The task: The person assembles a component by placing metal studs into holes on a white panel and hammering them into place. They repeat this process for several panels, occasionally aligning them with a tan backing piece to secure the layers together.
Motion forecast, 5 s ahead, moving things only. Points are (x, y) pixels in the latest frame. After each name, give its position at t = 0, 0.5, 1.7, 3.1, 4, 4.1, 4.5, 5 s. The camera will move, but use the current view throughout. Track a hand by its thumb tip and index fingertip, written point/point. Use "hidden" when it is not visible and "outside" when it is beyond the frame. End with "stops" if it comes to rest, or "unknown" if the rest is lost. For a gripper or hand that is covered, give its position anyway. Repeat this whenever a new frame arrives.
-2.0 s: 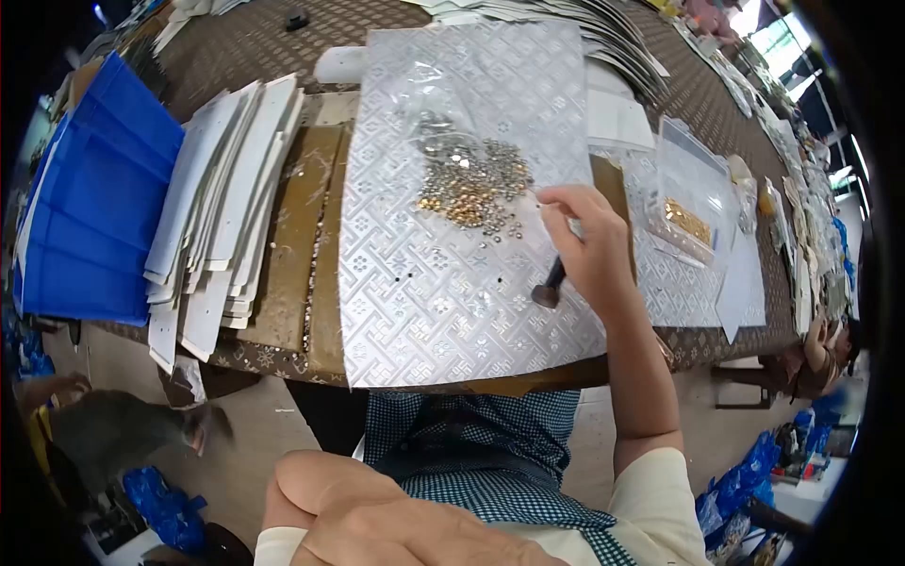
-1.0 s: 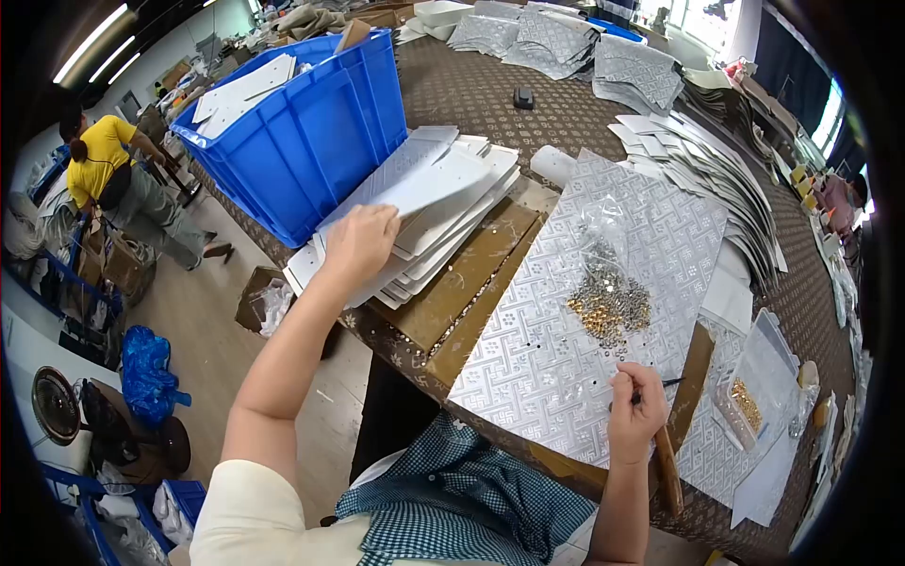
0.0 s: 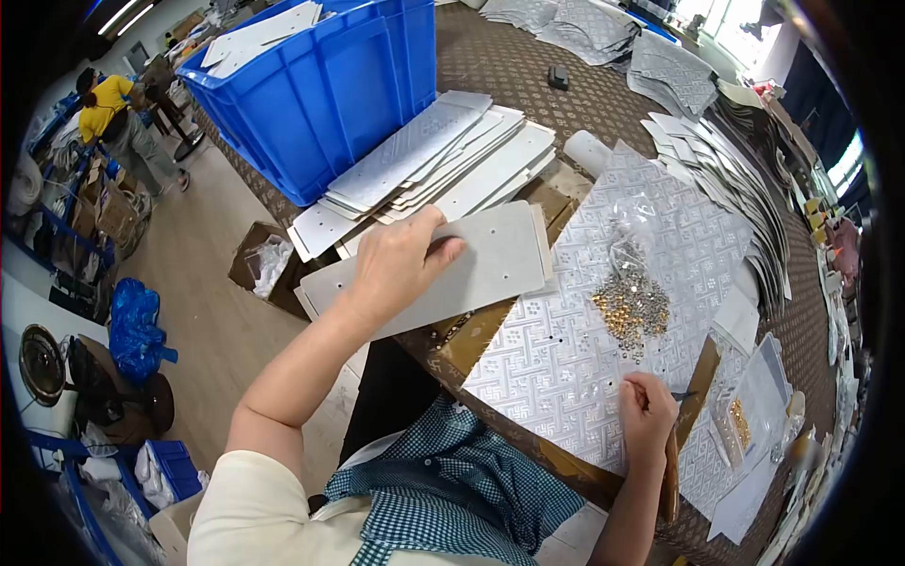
plain white panel with backing: (428, 272) (447, 430) (463, 428) (471, 236) stops
embossed white panel with tan backing: (410, 149) (410, 149) (410, 149) (511, 171) (519, 410) (512, 426) (502, 428) (502, 427)
left hand: (457, 246)/(433, 230) (482, 420)/(472, 400) (493, 418)/(480, 398) (427, 241)/(439, 205) (541, 409)/(529, 382) (532, 427)/(526, 400) (525, 431)/(516, 405) (528, 428)/(513, 407)
right hand: (627, 386)/(632, 380) (648, 338)/(648, 323) (636, 348)/(636, 346) (682, 373)/(646, 320) (694, 359)/(685, 344) (682, 356)/(678, 349) (636, 343)/(637, 340) (629, 334)/(631, 336)

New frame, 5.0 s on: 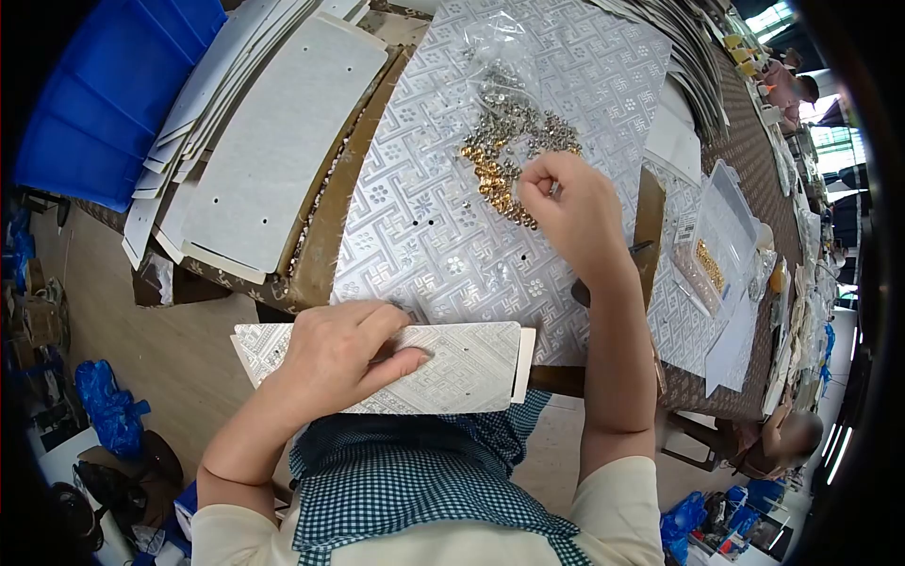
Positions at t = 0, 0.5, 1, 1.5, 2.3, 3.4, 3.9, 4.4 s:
embossed white panel with tan backing: (386, 369) (379, 389) (385, 358) (390, 335) (391, 335) (401, 329) (400, 331) (392, 333)
small gold stud: (519, 177) (465, 294) (467, 293) hidden hidden hidden hidden hidden
left hand: (423, 357)/(394, 336) (412, 383)/(384, 362) (416, 336)/(394, 320) (424, 306)/(404, 280) (425, 305)/(407, 275) stops
right hand: (528, 188)/(533, 189) (479, 293)/(480, 287) (507, 293)/(518, 288) (497, 282)/(519, 277) (557, 217)/(556, 207) (559, 219)/(534, 205) (546, 224)/(526, 187) (537, 201)/(527, 173)

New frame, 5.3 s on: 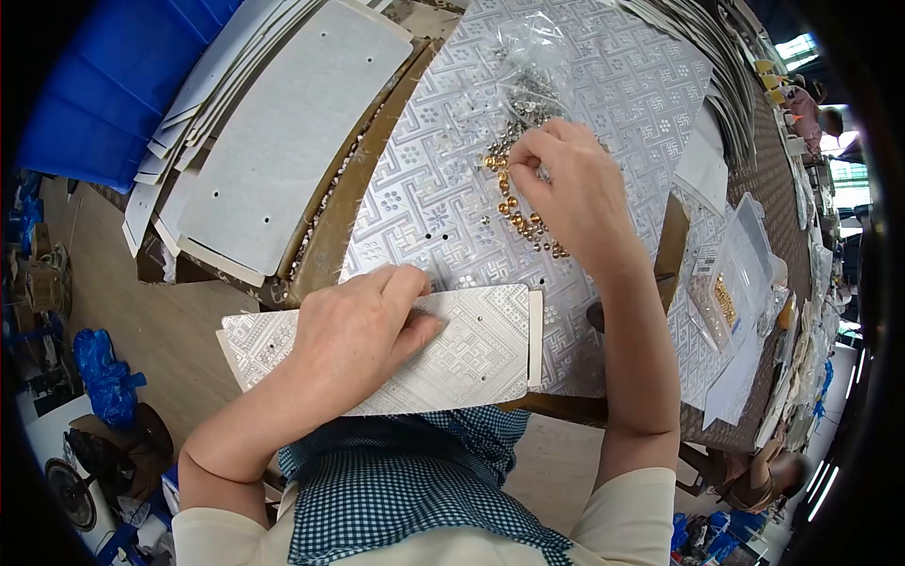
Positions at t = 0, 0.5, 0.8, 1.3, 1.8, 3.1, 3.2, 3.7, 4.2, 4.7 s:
hammer with wooden handle: (597, 314) (597, 314) (597, 314) (597, 314) (597, 314) (643, 342) (620, 357) (571, 361) (577, 352) (643, 327)
small metal stud cap: hidden (587, 213) (549, 288) (473, 327) (470, 322) (480, 314) stops
right hand: (523, 164)/(523, 164) (591, 213)/(596, 208) (554, 288)/(571, 286) (484, 325)/(493, 321) (484, 324)/(498, 322) (626, 374)/(634, 365) (605, 387)/(616, 375) (569, 401)/(584, 378) (572, 396)/(586, 375) (621, 315)/(628, 301)

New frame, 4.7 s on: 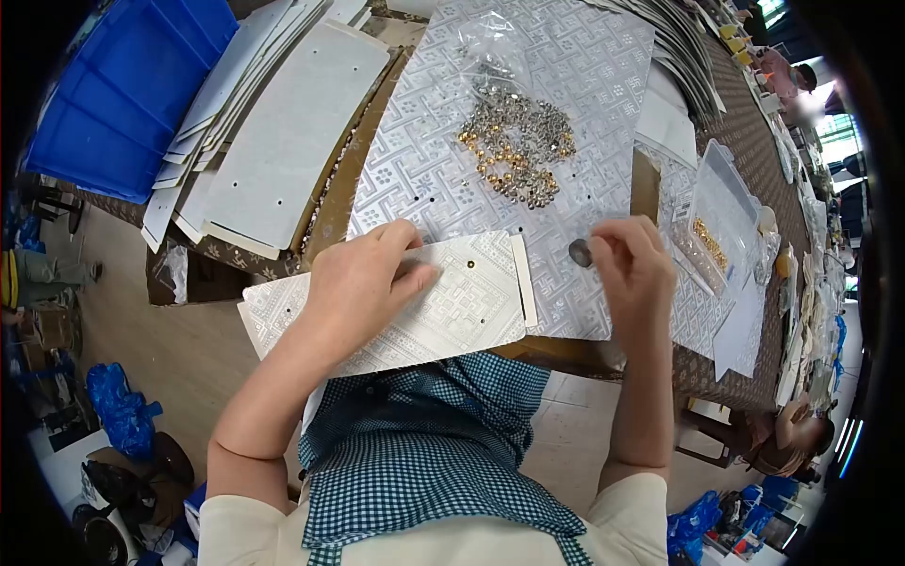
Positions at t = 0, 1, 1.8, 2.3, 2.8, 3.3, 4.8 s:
embossed white panel with tan backing: (389, 306) (342, 261) (352, 235) (388, 261) (395, 263) (393, 265) (404, 259)
small metal stud cap: (471, 263) (356, 194) (358, 165) (429, 204) (443, 212) stops
left hand: (431, 275)/(409, 250) (323, 223)/(300, 218) (338, 204)/(315, 197) (398, 239)/(369, 219) (408, 244)/(384, 221) (408, 243)/(382, 216) (411, 243)/(377, 215)
right hand: (596, 245)/(600, 233) (471, 263)/(478, 258) (478, 268)/(481, 264) (500, 248)/(513, 248) (496, 252)/(522, 262) (491, 252)/(518, 261) (568, 169)/(558, 160)

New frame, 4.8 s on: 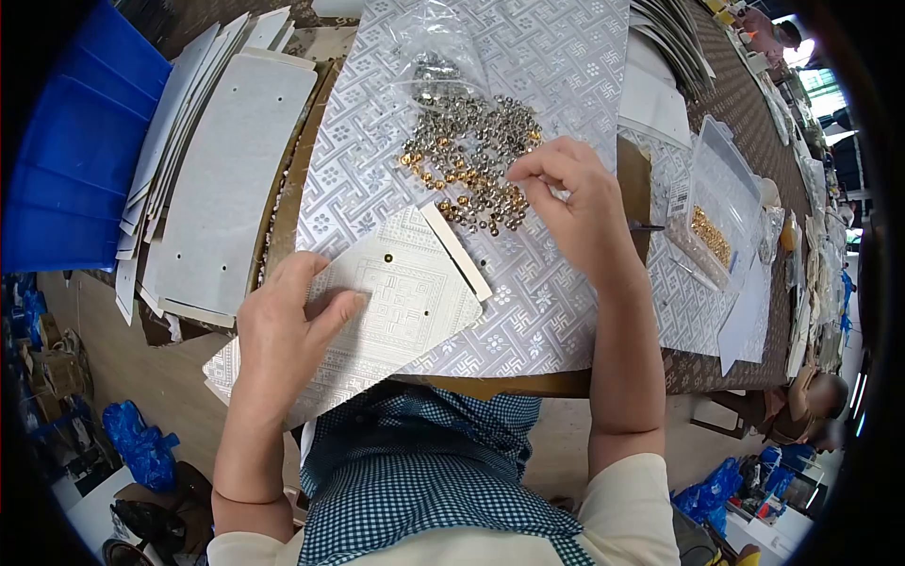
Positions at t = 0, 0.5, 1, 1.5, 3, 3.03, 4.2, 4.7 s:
embossed white panel with tan backing: (353, 314) (352, 313) (346, 317) (343, 318) (356, 313) (357, 313) (333, 329) (331, 332)
hammer with wooden handle: (636, 229) (636, 229) (636, 229) (636, 229) (636, 229) (636, 229) (636, 229) (615, 281)
small metal stud cap: hidden hidden hidden hidden (576, 173) (570, 177) (429, 309) (426, 308)
right hand: (535, 180)/(522, 171) (542, 177)/(514, 137) (492, 180)/(463, 142) (541, 153)/(509, 131) (586, 180)/(587, 179) (582, 182)/(583, 181) (438, 318)/(433, 311) (608, 301)/(640, 275)

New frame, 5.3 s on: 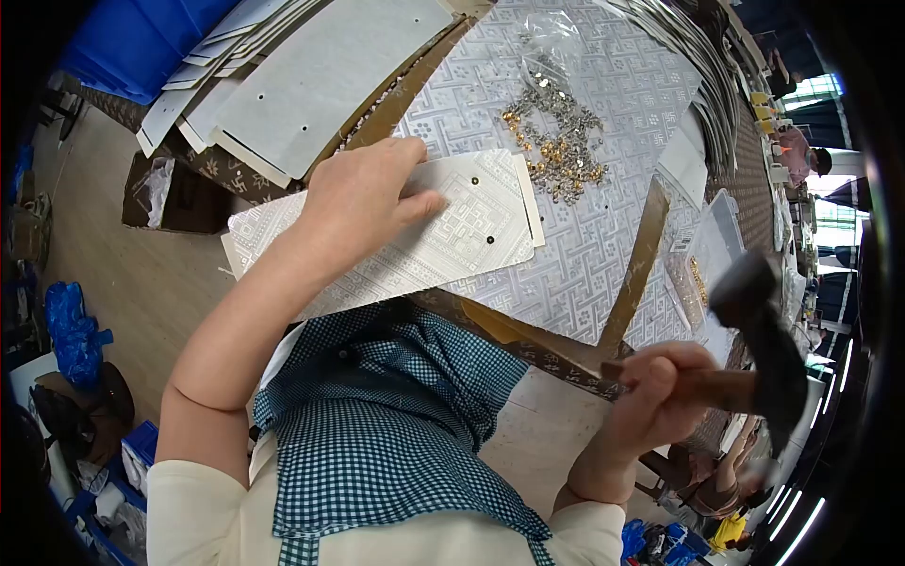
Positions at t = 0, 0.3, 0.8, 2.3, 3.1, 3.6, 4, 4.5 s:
embossed white panel with tan backing: (389, 233) (383, 235) (382, 234) (400, 229) (448, 302) (479, 304) (468, 304) (408, 313)
hammer with wooden handle: (728, 389) (602, 284) (560, 292) (624, 289) stops
left hand: (434, 203)/(408, 167) (436, 202)/(409, 169) (437, 202)/(408, 167) (299, 121)/(237, 32) (312, 181)/(329, 170) (310, 183)/(348, 170) (458, 301)/(490, 254) (437, 313)/(405, 283)
right hand: (634, 348)/(650, 337) (574, 325)/(592, 310) (558, 331)/(575, 324) (462, 391)/(488, 366) (495, 412)/(522, 382) (539, 401)/(552, 359) (554, 354)/(546, 311) (564, 185)/(566, 179)

